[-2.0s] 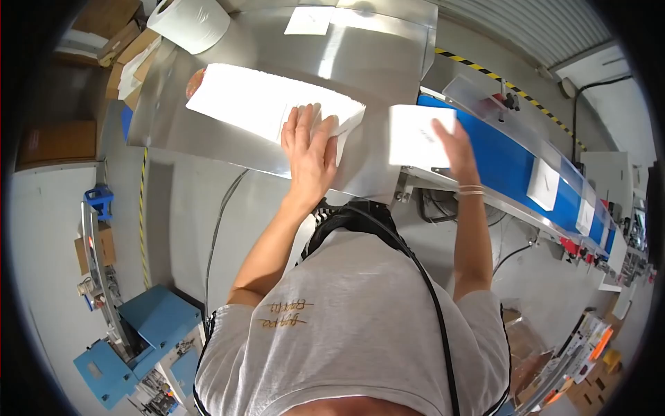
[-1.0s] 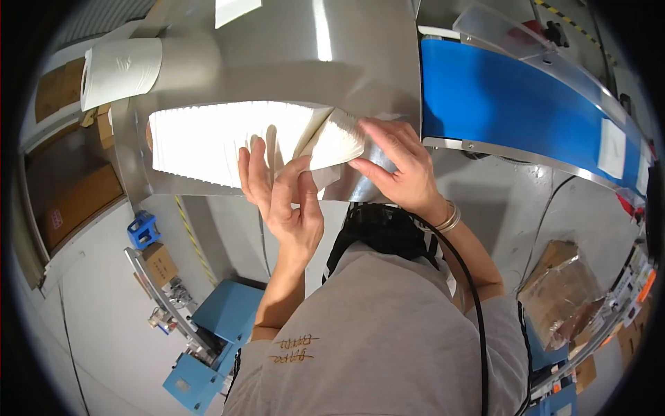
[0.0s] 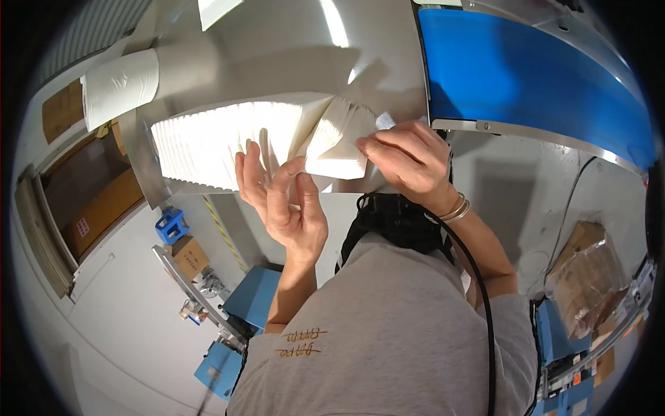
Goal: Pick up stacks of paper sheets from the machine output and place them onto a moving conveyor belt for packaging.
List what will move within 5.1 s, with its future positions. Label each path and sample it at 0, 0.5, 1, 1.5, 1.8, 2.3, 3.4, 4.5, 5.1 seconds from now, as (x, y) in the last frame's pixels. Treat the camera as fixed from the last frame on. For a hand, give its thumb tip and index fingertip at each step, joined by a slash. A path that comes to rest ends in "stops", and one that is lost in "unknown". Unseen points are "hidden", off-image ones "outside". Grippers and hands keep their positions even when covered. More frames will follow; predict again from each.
small white paper stack: (339, 140) (335, 140) (354, 139) (561, 91) (632, 154) (632, 154) (632, 154) hidden hidden
small white paper stack: hidden hidden hidden (226, 214) (238, 272) (546, 89) hidden hidden hidden
small white paper stack: hidden hidden hidden hidden hidden hidden hidden (267, 145) (555, 97)
left hand: (303, 173)/(301, 160) (309, 175)/(309, 163) (306, 165)/(288, 146) (302, 155)/(294, 136) (310, 156)/(302, 135) (289, 148)/(277, 128) (288, 146)/(279, 132) (266, 145)/(245, 130) (261, 146)/(254, 133)
right hand: (375, 149)/(369, 144) (369, 147)/(356, 110) (390, 121)/(395, 95) (543, 53)/(579, 45) (349, 129)/(320, 99) (546, 46)/(580, 54) (338, 115)/(312, 75) (323, 96)/(312, 75) (391, 66)/(383, 18)

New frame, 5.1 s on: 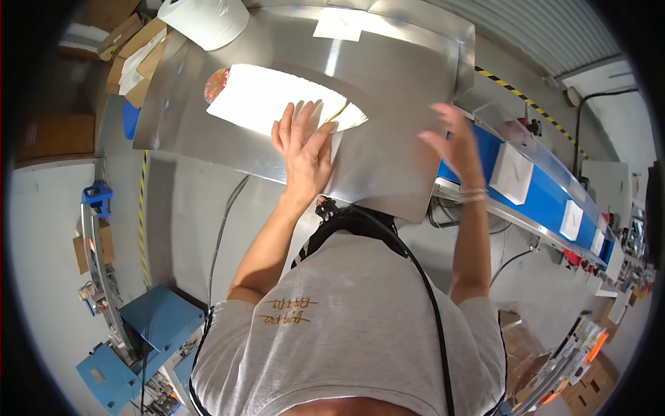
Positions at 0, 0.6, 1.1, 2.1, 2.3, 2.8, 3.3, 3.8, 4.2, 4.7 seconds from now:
small white paper stack: (351, 116) (467, 144) (572, 226) (572, 226) (572, 226) (572, 226) hidden hidden hidden hidden
small white paper stack: hidden hidden (345, 124) (534, 192) (534, 192) (534, 192) (534, 192) (534, 192) (534, 192) hidden
small white paper stack: hidden hidden hidden (331, 123) (438, 139) (574, 215) stops
small white paper stack: hidden hidden hidden hidden hidden (320, 111) (469, 140) (523, 173) stops
small white paper stack: hidden hidden hidden hidden hidden hidden hidden (273, 93) (449, 135) (573, 223)
left hand: (325, 139)/(333, 126) (314, 135)/(318, 117) (319, 134)/(321, 113) (306, 127)/(299, 103) (300, 125)/(302, 105) (304, 128)/(310, 112) (288, 120)/(293, 101) (297, 120)/(291, 95) (276, 116)/(279, 98) (288, 122)/(292, 104)
right hand: (427, 135)/(440, 108) (480, 141)/(488, 145) (356, 128)/(355, 103) (369, 119)/(370, 107) (460, 141)/(462, 131) (350, 124)/(350, 95) (477, 140)/(488, 143) (329, 112)/(331, 86) (468, 137)/(473, 140) (323, 116)/(323, 93)

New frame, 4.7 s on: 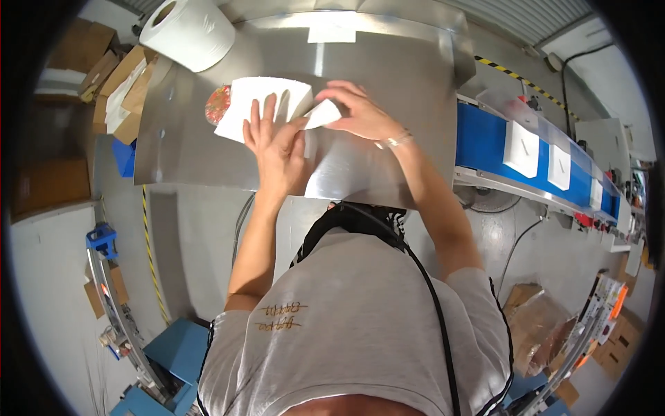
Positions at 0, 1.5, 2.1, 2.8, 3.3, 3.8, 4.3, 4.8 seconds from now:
small white paper stack: (322, 114) (589, 183) (589, 183) (589, 183) (589, 183) (589, 183) hidden hidden
small white paper stack: hidden (472, 122) (534, 151) stops
small white paper stack: hidden hidden (263, 117) (621, 211) stops
small white paper stack: hidden hidden hidden (248, 109) (349, 112) (498, 138) (601, 193) (601, 193)
white paper stack: (263, 106) (263, 106) (263, 106) (263, 106) (255, 106) (398, 143) (400, 145) (406, 148)
left hand: (301, 135)/(302, 116) (269, 126)/(271, 106) (276, 126)/(258, 101) (262, 127)/(266, 112) (249, 118)/(225, 91) (379, 160)/(378, 130) (395, 174)/(408, 155) (400, 170)/(387, 142)
right hand: (334, 124)/(329, 101) (484, 122)/(496, 118) (318, 110)/(316, 91) (378, 105)/(386, 80) (354, 96)/(357, 93) (505, 130)/(511, 133) (439, 165)/(441, 133) (441, 148)/(439, 133)

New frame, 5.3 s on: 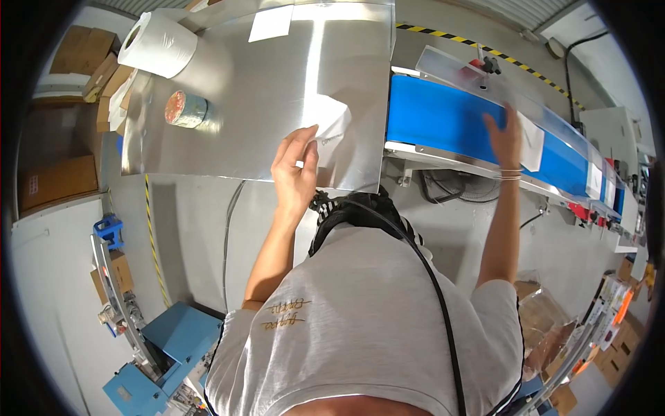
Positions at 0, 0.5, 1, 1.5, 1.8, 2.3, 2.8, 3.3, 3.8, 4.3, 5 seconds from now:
small white paper stack: hidden (329, 130) (360, 133) (513, 134) (513, 134) (513, 134) (513, 134) (513, 134) hidden hidden hidden
white paper stack: (325, 125) (296, 121) (308, 116) (398, 128) (434, 151) (492, 123) (586, 230) (586, 230) (586, 230) hidden hidden
left hand: (311, 146)/(315, 129) (310, 156)/(316, 138) (302, 148)/(305, 134) (342, 151)/(363, 139) (374, 144)/(388, 140) (373, 136)/(379, 120) (360, 143)/(363, 138) (369, 140)/(375, 137) (385, 134)/(386, 130) (382, 297)/(394, 295) (347, 402)/(364, 412)
right hand: (484, 119)/(504, 105) (348, 146)/(346, 108) (379, 127)/(381, 118) (457, 127)/(482, 97) (408, 152)/(413, 119) (487, 110)/(490, 114) (493, 137)/(505, 132) (404, 195)/(417, 196) (315, 289)/(314, 287) (275, 293)/(276, 292) (325, 406)/(329, 410)

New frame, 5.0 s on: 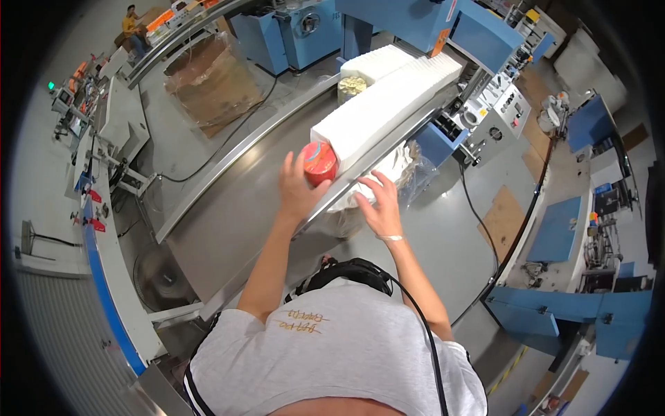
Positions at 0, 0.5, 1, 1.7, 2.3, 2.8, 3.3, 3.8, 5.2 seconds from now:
red cylindrical can: (319, 162) (271, 149) stops
left hand: (324, 183)/(304, 155) (291, 160)/(272, 144) (349, 170)/(319, 154) (330, 167)/(301, 162) (331, 167)/(304, 161) (330, 165)/(304, 159) (330, 166)/(304, 161) (327, 168)/(302, 163) (309, 177)/(306, 177)
right hand: (358, 197)/(362, 183) (340, 166)/(333, 154) (401, 127)/(401, 117) (432, 99)/(436, 85) (434, 99)/(434, 86) (437, 95)/(443, 81) (438, 95)/(439, 82) (436, 95)/(436, 83) (427, 98)/(434, 95)

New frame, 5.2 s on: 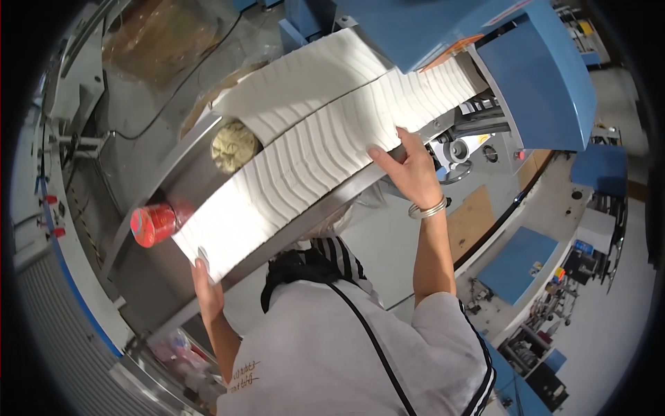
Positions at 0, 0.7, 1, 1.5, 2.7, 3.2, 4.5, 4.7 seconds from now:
red cylindrical can: (155, 224) (155, 224) (155, 224) (155, 224) (139, 222) (299, 158) (316, 157) (316, 157)
long row of white paper sheets: (291, 175) (274, 180) (278, 175) (212, 233) (192, 236) (204, 212) (193, 241) (194, 240)
left hand: (195, 261)/(199, 242) (207, 242)/(203, 230) (222, 237)/(202, 215) (170, 288)/(163, 273) (157, 292)/(153, 276) (158, 292)/(146, 277) (138, 294)/(145, 281) (141, 293)/(146, 277)
right hand: (371, 153)/(396, 132) (374, 139)/(404, 122) (361, 149)/(383, 115) (263, 232)/(279, 180) (142, 227)/(132, 187) (286, 161)/(315, 119) (253, 155)/(263, 164) (236, 170)/(254, 164)

